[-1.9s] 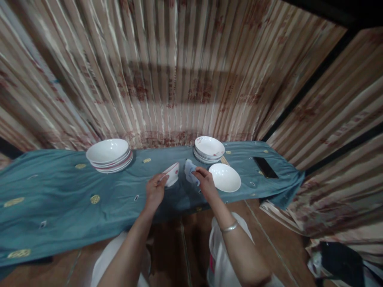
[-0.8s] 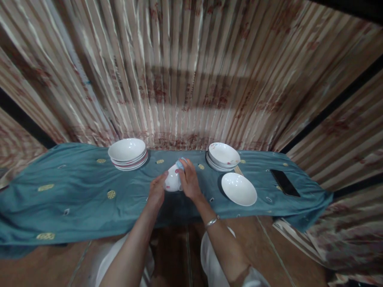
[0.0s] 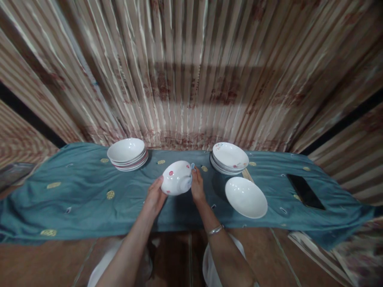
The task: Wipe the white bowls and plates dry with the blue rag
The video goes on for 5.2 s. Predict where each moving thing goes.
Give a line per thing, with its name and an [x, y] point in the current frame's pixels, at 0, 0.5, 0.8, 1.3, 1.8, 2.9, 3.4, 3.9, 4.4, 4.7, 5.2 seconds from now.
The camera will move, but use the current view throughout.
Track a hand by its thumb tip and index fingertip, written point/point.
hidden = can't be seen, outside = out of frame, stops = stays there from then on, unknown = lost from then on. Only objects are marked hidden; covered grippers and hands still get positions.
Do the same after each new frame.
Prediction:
white bowl with red rim and flowers: [177, 178] [172, 187] [168, 189] [168, 190] [170, 185] [175, 183] [173, 185] [172, 184] [166, 187] [167, 186] [169, 183]
blue rag: [193, 167] [184, 172] [177, 173] [174, 172] [183, 176] [189, 177] [188, 180] [184, 176] [168, 172] [171, 168] [185, 179]
left hand: [166, 177]/[167, 174] [165, 183]/[166, 180] [165, 185]/[166, 186] [166, 184]/[167, 185] [163, 184]/[165, 183] [168, 182]/[166, 176] [166, 182]/[167, 182] [167, 183]/[168, 181] [166, 184]/[167, 182] [167, 183]/[168, 182] [163, 182]/[165, 180]
right hand: [193, 170]/[191, 166] [185, 178]/[184, 166] [174, 189]/[171, 173] [176, 183]/[171, 171] [186, 177]/[184, 167] [192, 172]/[189, 164] [191, 175]/[188, 167] [187, 171]/[183, 164] [168, 186]/[161, 173] [174, 177]/[168, 166] [186, 170]/[182, 165]

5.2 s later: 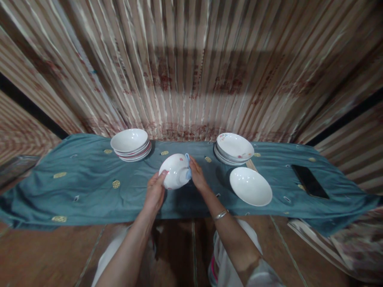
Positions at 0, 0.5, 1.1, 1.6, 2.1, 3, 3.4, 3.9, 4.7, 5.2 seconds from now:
blue rag: [189, 168] [188, 168] [183, 179] [177, 189] [168, 191] [176, 168] [183, 162] [191, 171] [187, 171] [189, 169]
left hand: [168, 170]/[169, 169] [162, 168]/[163, 168] [158, 169]/[162, 165] [157, 169]/[161, 164] [160, 170]/[166, 165] [169, 169]/[171, 166] [170, 168]/[174, 166] [166, 167]/[170, 162] [163, 168]/[168, 162] [168, 167]/[172, 164]
right hand: [190, 160]/[185, 155] [188, 162]/[186, 157] [183, 178]/[188, 168] [180, 193]/[177, 181] [175, 200]/[168, 185] [178, 180]/[172, 168] [186, 171]/[182, 159] [193, 171]/[191, 162] [190, 185]/[186, 171] [190, 183]/[185, 170]

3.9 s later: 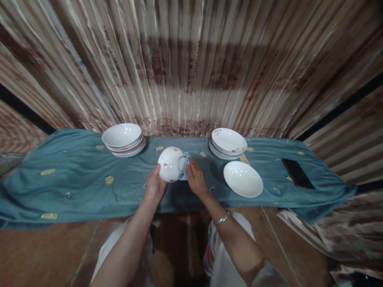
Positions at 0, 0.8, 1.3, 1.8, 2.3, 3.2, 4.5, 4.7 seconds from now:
blue rag: [186, 166] [182, 166] [184, 163] [185, 161] [183, 166] [179, 151] [179, 170] [179, 173]
left hand: [161, 162]/[165, 157] [157, 163]/[162, 157] [162, 162]/[167, 159] [161, 163]/[166, 158] [159, 163]/[164, 157] [171, 166]/[171, 167] [160, 160]/[165, 156] [158, 160]/[163, 157]
right hand: [187, 166]/[186, 157] [185, 179]/[180, 166] [185, 178]/[180, 164] [187, 175]/[184, 160] [186, 178]/[181, 166] [177, 169]/[172, 155] unknown

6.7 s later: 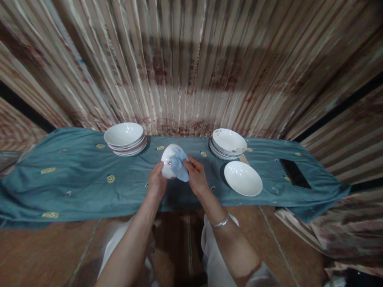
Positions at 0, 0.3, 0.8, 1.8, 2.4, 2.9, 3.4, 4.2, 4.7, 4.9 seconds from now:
white bowl with red rim and flowers: [171, 159] [172, 161] [172, 161] [171, 158] [176, 162] [182, 164] [189, 169] [188, 170] [198, 167] [211, 166]
blue rag: [180, 166] [181, 161] [185, 162] [183, 179] [198, 167] [199, 172] [203, 171] [205, 167] stops
left hand: [164, 161]/[168, 160] [165, 162]/[168, 161] [163, 160]/[167, 158] [162, 160]/[166, 158] [166, 162]/[167, 163] [174, 166]/[175, 170] [184, 172]/[183, 179] [192, 182]/[190, 176] [200, 186]/[177, 165] [214, 186]/[191, 161]
right hand: [182, 160]/[178, 157] [184, 163]/[178, 153] [189, 161]/[184, 154] [182, 169]/[181, 173] [201, 161]/[201, 167] [198, 165]/[195, 162] [204, 159]/[200, 159] [200, 166]/[196, 170] [218, 165]/[210, 160] [232, 165]/[222, 161]

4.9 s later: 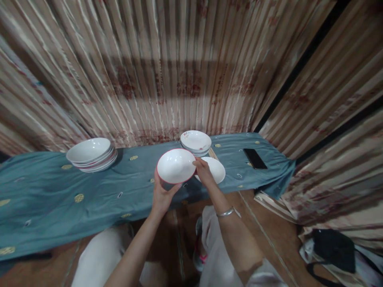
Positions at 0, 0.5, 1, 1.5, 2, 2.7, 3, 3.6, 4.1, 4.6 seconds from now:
white bowl with red rim and flowers: [177, 166] [205, 164] [208, 169] [208, 169] [208, 169] stops
blue rag: [177, 169] [177, 169] [177, 169] [177, 169] [177, 169] [162, 177] [153, 179] [164, 184] [149, 182] [144, 184]
left hand: [180, 183]/[159, 165] [207, 178]/[190, 162] [210, 182]/[193, 165] [211, 183]/[193, 166] [201, 177]/[190, 165] [162, 170]/[162, 169] [140, 172]/[140, 171] [148, 180]/[154, 183] [138, 175]/[141, 175] [129, 175]/[131, 177]
right hand: [195, 162]/[188, 160] [222, 160]/[215, 161] [225, 165]/[218, 163] [225, 167]/[220, 167] [224, 162]/[225, 156] [172, 179]/[170, 169] [163, 174]/[166, 173] [162, 167]/[163, 168] [152, 171]/[153, 174] [152, 177]/[146, 179]

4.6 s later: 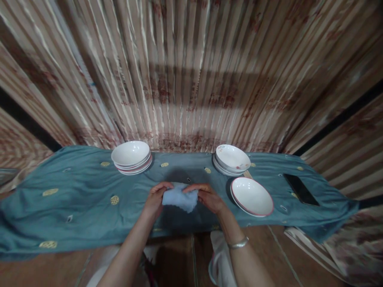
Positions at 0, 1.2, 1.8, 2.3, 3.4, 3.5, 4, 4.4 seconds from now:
blue rag: [180, 198] [157, 167] [153, 164] [164, 174] [192, 177] [187, 189] [180, 190] [190, 175]
plain white bowl: [130, 153] [130, 153] [130, 154] [142, 151] [187, 185] [187, 184] [191, 185] [189, 187]
left hand: [170, 187]/[171, 188] [131, 171]/[114, 165] [134, 172]/[119, 165] unknown
right hand: [192, 193]/[186, 193] [152, 156]/[152, 156] [146, 154]/[145, 151] [160, 158]/[157, 153] [200, 181]/[199, 166] [191, 194]/[185, 183] [182, 194]/[175, 185] [185, 189]/[181, 176]

